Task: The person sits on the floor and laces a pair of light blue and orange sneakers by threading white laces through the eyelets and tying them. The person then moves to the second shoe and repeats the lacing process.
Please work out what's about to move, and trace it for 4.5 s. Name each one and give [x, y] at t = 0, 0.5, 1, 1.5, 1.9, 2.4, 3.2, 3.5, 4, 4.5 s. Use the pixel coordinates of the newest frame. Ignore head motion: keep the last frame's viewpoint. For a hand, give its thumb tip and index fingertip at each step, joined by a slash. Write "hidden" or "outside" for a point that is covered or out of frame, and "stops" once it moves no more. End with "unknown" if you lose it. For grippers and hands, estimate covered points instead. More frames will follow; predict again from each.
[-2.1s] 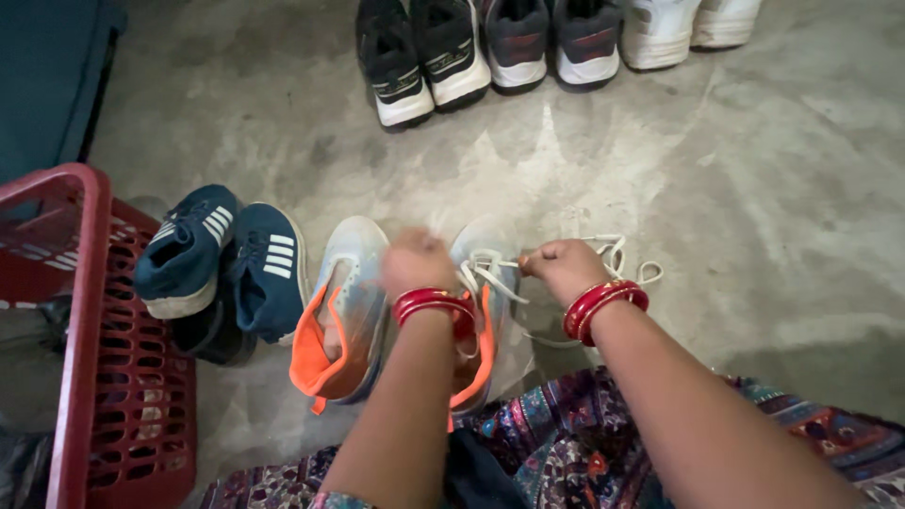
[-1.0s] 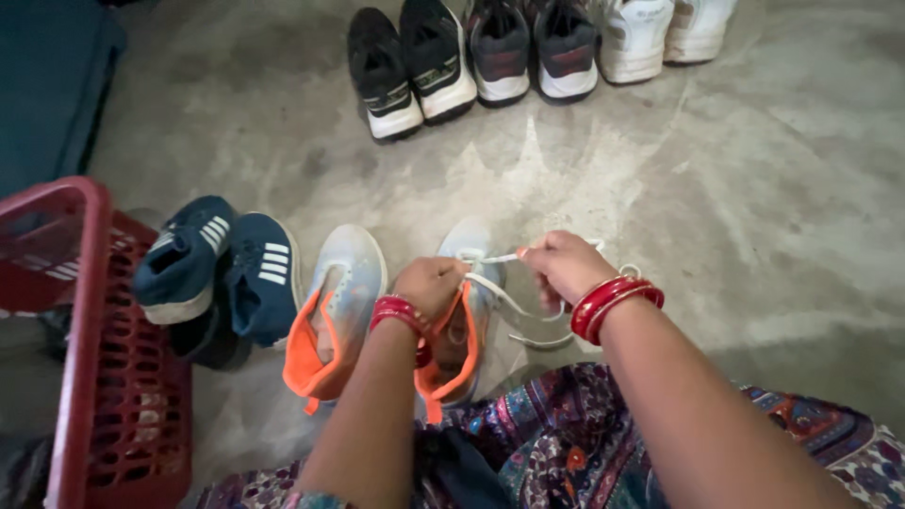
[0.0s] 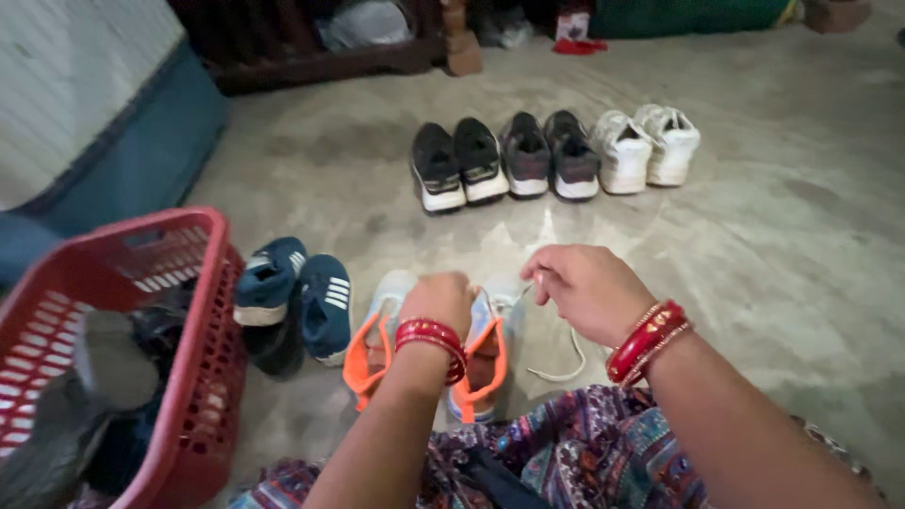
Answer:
light blue and orange sneaker: [485, 346] [485, 346] [485, 346] [485, 346] [485, 346] [502, 326] [495, 352] stops
white shoelace: [509, 298] [486, 275] [495, 259] [518, 249] [531, 323] [510, 297] [513, 289] [501, 276] [490, 250] [499, 240]
left hand: [476, 291]/[465, 297] [460, 219]/[461, 210] [480, 179]/[474, 160] [511, 170]/[514, 162] [518, 262]/[518, 255] [503, 306]/[498, 285] [491, 268]/[487, 277] [474, 226]/[468, 235] [462, 186]/[464, 181] [479, 166]/[480, 155]
right hand: [542, 277]/[528, 274] [482, 210]/[474, 198] [498, 171]/[496, 132] [529, 165]/[522, 152] [574, 235]/[563, 235] [522, 296]/[528, 296] [538, 268]/[524, 271] [518, 202]/[507, 194] [482, 174]/[476, 161] [491, 159]/[490, 142]

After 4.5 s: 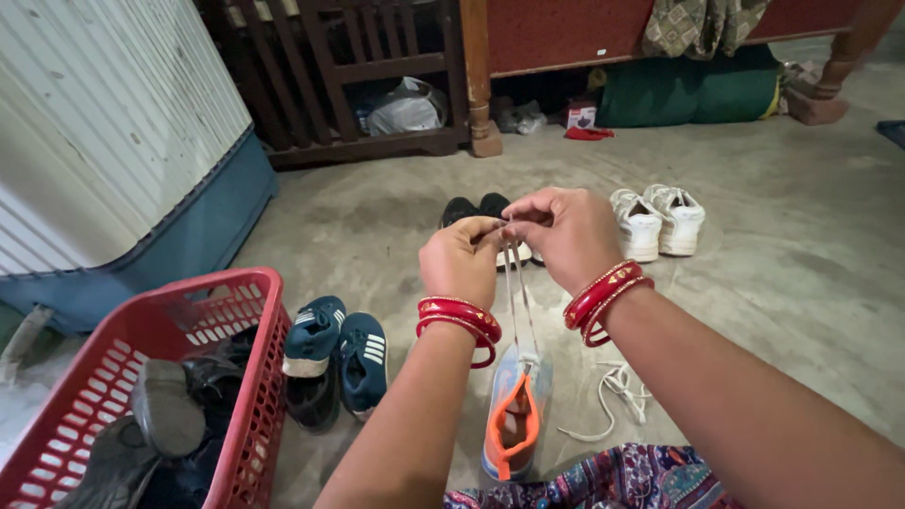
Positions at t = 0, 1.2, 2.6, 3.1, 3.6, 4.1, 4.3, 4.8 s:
light blue and orange sneaker: [516, 410] [516, 410] [517, 391] [512, 393] [506, 406] stops
white shoelace: [518, 294] [519, 283] [535, 324] [533, 330] [512, 273] [514, 293] [516, 292] [519, 277]
left hand: [499, 233]/[500, 223] [518, 297]/[515, 291] [512, 347]/[498, 345] [508, 338]/[500, 336] [496, 248]/[506, 227] [497, 215]/[496, 209] [503, 216]/[501, 210] [511, 217]/[509, 208]
right hand: [510, 227]/[509, 214] [513, 215]/[508, 212] [537, 273]/[534, 274] [534, 291]/[530, 294] [507, 199]/[501, 196] [511, 209]/[503, 203] [513, 208]/[505, 203] [518, 207]/[514, 204]

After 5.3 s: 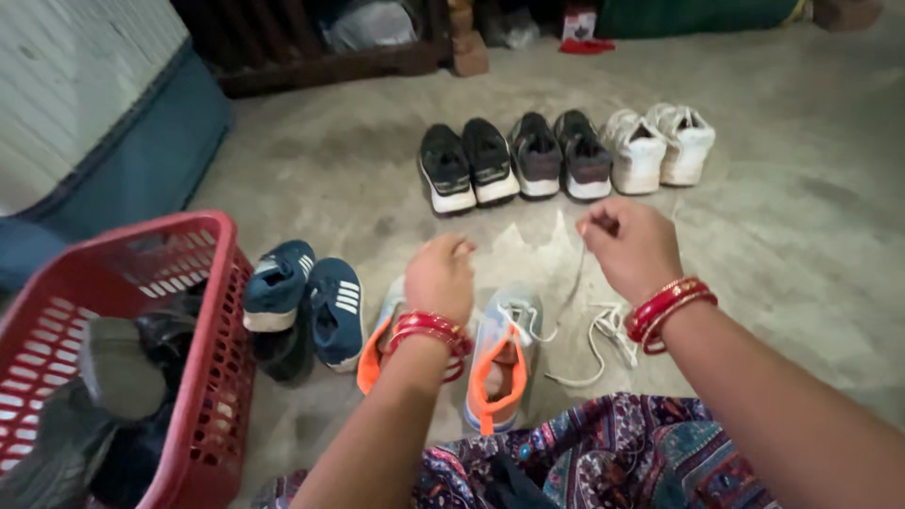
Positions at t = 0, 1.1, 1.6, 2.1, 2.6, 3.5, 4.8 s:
light blue and orange sneaker: [502, 356] [512, 354] [520, 355] [521, 357] [516, 355] [521, 361] [526, 351]
white shoelace: [554, 314] [516, 316] [521, 316] [522, 316] [522, 317] [523, 319] [534, 331]
left hand: [466, 244]/[469, 240] [504, 319]/[502, 319] [511, 315]/[510, 316] [520, 317]/[513, 320] [517, 319]/[513, 322] [517, 328]/[517, 325] [529, 349]/[514, 332]
right hand: [580, 228]/[584, 227] [526, 329]/[529, 323] [537, 327]/[530, 325] [533, 325]/[527, 324] [532, 329]/[527, 324] [532, 331]/[527, 324] [552, 333]/[554, 325]

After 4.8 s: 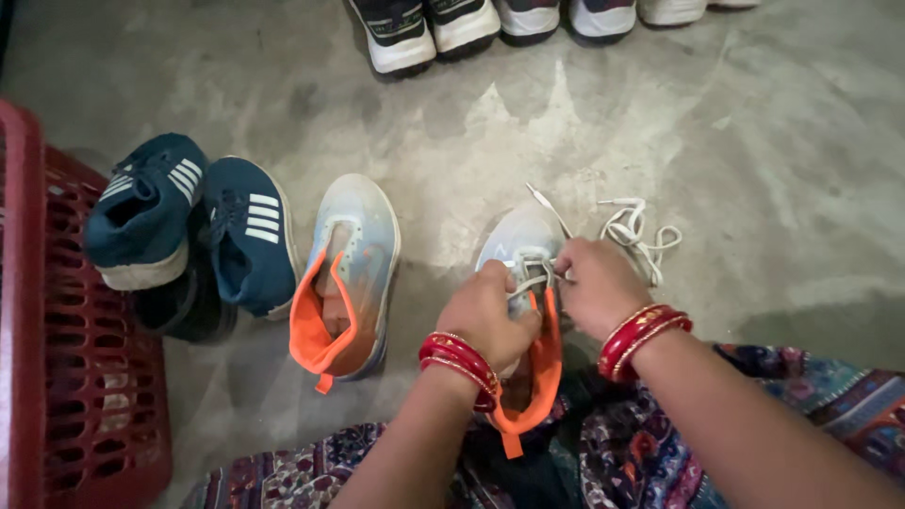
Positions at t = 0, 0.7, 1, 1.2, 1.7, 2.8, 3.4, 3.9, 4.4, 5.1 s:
light blue and orange sneaker: [526, 314] [514, 332] [515, 338] [519, 332] [517, 334] [508, 330] [513, 331] [510, 316] stops
white shoelace: [534, 276] [532, 266] [544, 270] [524, 272] [535, 278] [527, 273] [527, 272] [533, 259] [535, 254] [532, 249]
left hand: [532, 317]/[506, 287] [491, 335]/[491, 295] [489, 337]/[505, 294] [507, 330]/[510, 293] [498, 327]/[504, 294] [509, 327]/[510, 296] [500, 318]/[505, 288] [483, 297]/[474, 259] [513, 284]/[516, 256] [437, 238]/[447, 238]
right hand: [560, 278]/[563, 265] [566, 267]/[558, 264] [600, 224]/[596, 232] [550, 271]/[555, 264] [590, 279]/[554, 271] [571, 288]/[546, 279] [546, 285]/[550, 296] [560, 260]/[568, 261] [563, 215]/[555, 195] [602, 223]/[597, 191]

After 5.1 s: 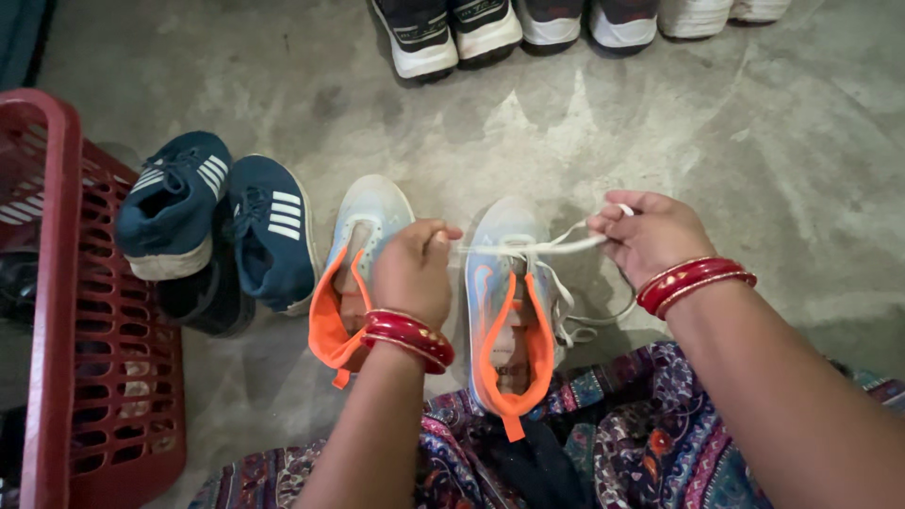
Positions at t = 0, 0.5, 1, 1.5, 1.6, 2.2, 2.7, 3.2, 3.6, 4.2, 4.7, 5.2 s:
light blue and orange sneaker: [509, 308] [508, 306] [510, 309] [510, 309] [510, 309] [510, 309] [502, 297] [560, 278] [563, 280] [581, 285] [581, 283] [583, 277]
white shoelace: [540, 247] [531, 255] [513, 252] [512, 254] [514, 250] [525, 252] [509, 247] [586, 233] [594, 234] [623, 243] [623, 233] [622, 222]
left hand: [450, 232]/[459, 233] [475, 274]/[475, 246] [487, 264]/[484, 261] [501, 252]/[492, 231] [497, 252]/[497, 232] [462, 255]/[467, 244] [486, 298]/[479, 296] [410, 260]/[440, 237] [360, 274]/[437, 245] [400, 283]/[479, 263] [406, 279]/[451, 282] [426, 263]/[441, 277]
right hand: [608, 225]/[603, 196] [571, 261]/[566, 237] [546, 251]/[528, 235] [521, 258]/[515, 246] [530, 251]/[529, 241] [529, 264]/[523, 256] [525, 263]/[524, 259] [547, 263]/[548, 268] [558, 266]/[557, 270] [591, 278]/[593, 292] [588, 291]/[602, 290] [593, 294]/[606, 289]

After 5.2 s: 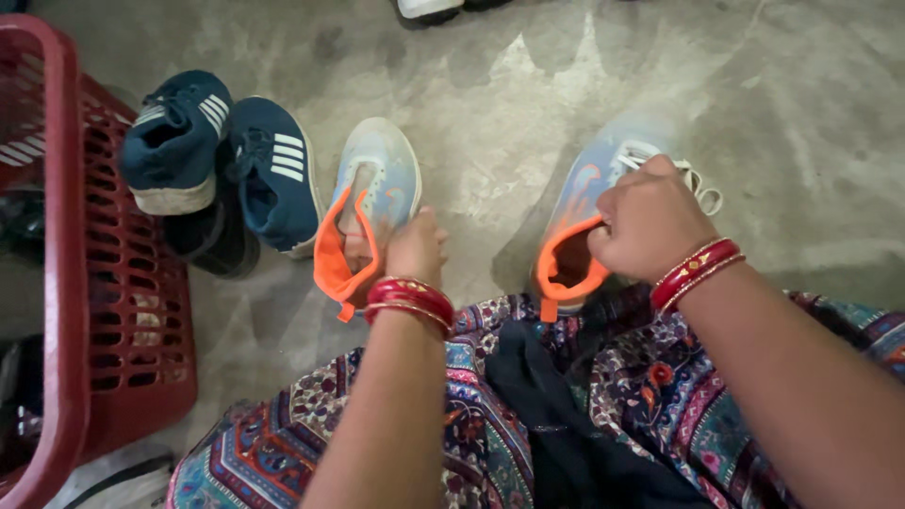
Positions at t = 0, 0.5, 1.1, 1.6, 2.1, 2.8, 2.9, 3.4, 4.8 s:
light blue and orange sneaker: [597, 212] [519, 255] [524, 249] [524, 246] [521, 249] [522, 252] [516, 251] [513, 248] [520, 253]
white shoelace: [639, 156] [539, 208] [539, 201] [537, 197] [533, 201] [520, 202] stops
left hand: [430, 204]/[444, 220] [493, 248]/[487, 226] [525, 240]/[520, 217] [503, 225]/[512, 205] [504, 227]/[513, 208] [504, 209]/[510, 208] [502, 208]/[505, 208] [503, 205]/[498, 203] [495, 210]/[496, 207]
right hand: [604, 233]/[618, 228] [562, 226]/[560, 220] [545, 220]/[547, 214] [540, 215]/[542, 214] [538, 212]/[542, 210] [525, 217]/[521, 211] [523, 221]/[519, 212] [523, 217]/[521, 205] [524, 219]/[532, 199]

